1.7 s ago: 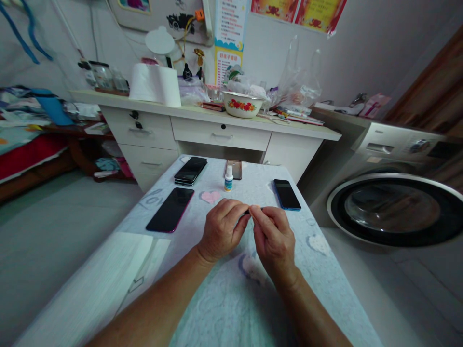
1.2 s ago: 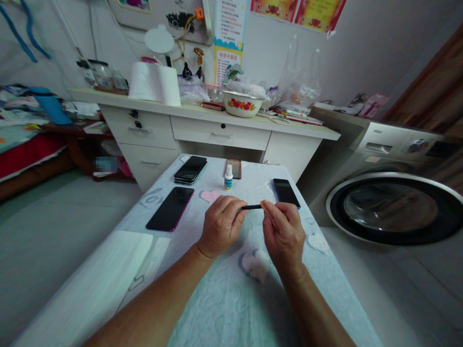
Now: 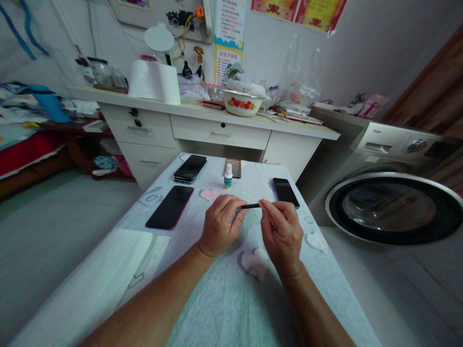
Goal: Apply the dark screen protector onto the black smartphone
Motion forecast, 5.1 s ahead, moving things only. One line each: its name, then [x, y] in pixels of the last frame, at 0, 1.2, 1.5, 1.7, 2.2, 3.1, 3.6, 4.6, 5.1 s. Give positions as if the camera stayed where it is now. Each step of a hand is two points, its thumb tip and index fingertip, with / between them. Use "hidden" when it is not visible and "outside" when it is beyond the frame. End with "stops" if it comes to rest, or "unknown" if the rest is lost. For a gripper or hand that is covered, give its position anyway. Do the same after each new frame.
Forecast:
right hand: [268, 213]/[261, 200] [256, 219]/[246, 204] [259, 217]/[250, 204] [265, 215]/[258, 200] [260, 216]/[253, 202] [257, 217]/[249, 203] [261, 215]/[255, 200] [262, 214]/[255, 202] [257, 217]/[250, 203]

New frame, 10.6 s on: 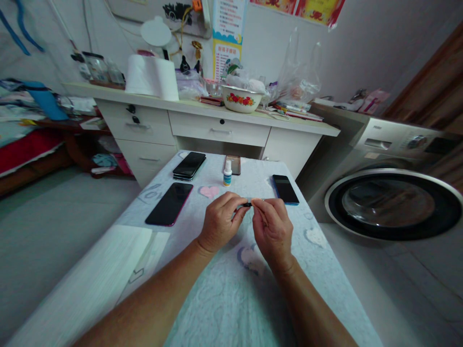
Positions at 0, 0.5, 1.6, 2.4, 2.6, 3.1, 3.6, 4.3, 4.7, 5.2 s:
right hand: [260, 210]/[252, 201] [260, 211]/[251, 202] [265, 207]/[258, 200] [269, 205]/[264, 198] [270, 204]/[264, 198] [270, 205]/[265, 198] [265, 207]/[259, 200] [256, 214]/[248, 205] [258, 212]/[249, 203] [267, 205]/[261, 199]

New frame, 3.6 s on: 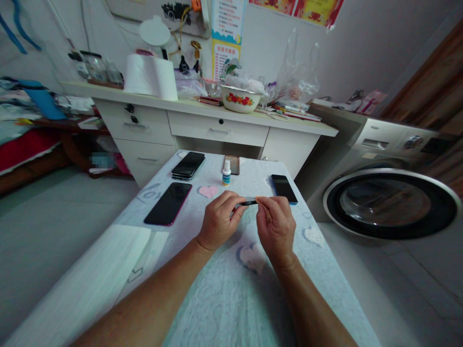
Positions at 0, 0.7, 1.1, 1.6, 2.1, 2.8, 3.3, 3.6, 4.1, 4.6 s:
right hand: [263, 206]/[257, 199] [255, 213]/[247, 204] [256, 211]/[248, 202] [265, 204]/[260, 198] [271, 201]/[266, 196] [271, 201]/[266, 197] [271, 202]/[266, 196] [269, 202]/[264, 195] [263, 204]/[258, 195] [252, 210]/[246, 197]

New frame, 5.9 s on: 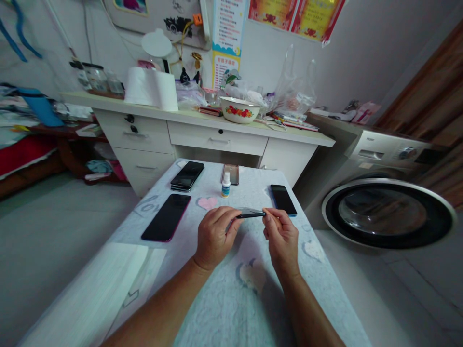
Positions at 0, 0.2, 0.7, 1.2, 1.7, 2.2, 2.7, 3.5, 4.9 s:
black smartphone: [247, 214] [248, 214] [252, 217] [252, 216] [251, 214] [253, 217] [255, 217] [256, 220] [246, 224]
left hand: [240, 219]/[241, 215] [240, 219]/[242, 214] [241, 223]/[245, 219] [239, 238]/[238, 239] [237, 233]/[237, 235] [240, 232]/[238, 237] [242, 231]/[240, 235] [236, 232]/[238, 234] [228, 227]/[231, 230]

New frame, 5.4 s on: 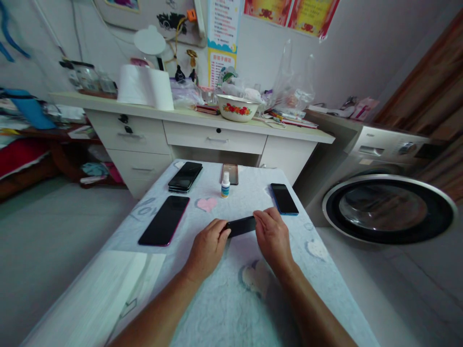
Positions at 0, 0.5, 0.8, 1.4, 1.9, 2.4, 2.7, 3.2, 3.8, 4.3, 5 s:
right hand: [259, 218]/[251, 215] [240, 229]/[230, 224] [236, 232]/[226, 226] [263, 221]/[256, 214] [274, 216]/[269, 210] [262, 221]/[255, 215] [253, 225]/[244, 219] [239, 233]/[229, 227] [243, 232]/[233, 224] [262, 222]/[254, 217] [268, 218]/[262, 213]

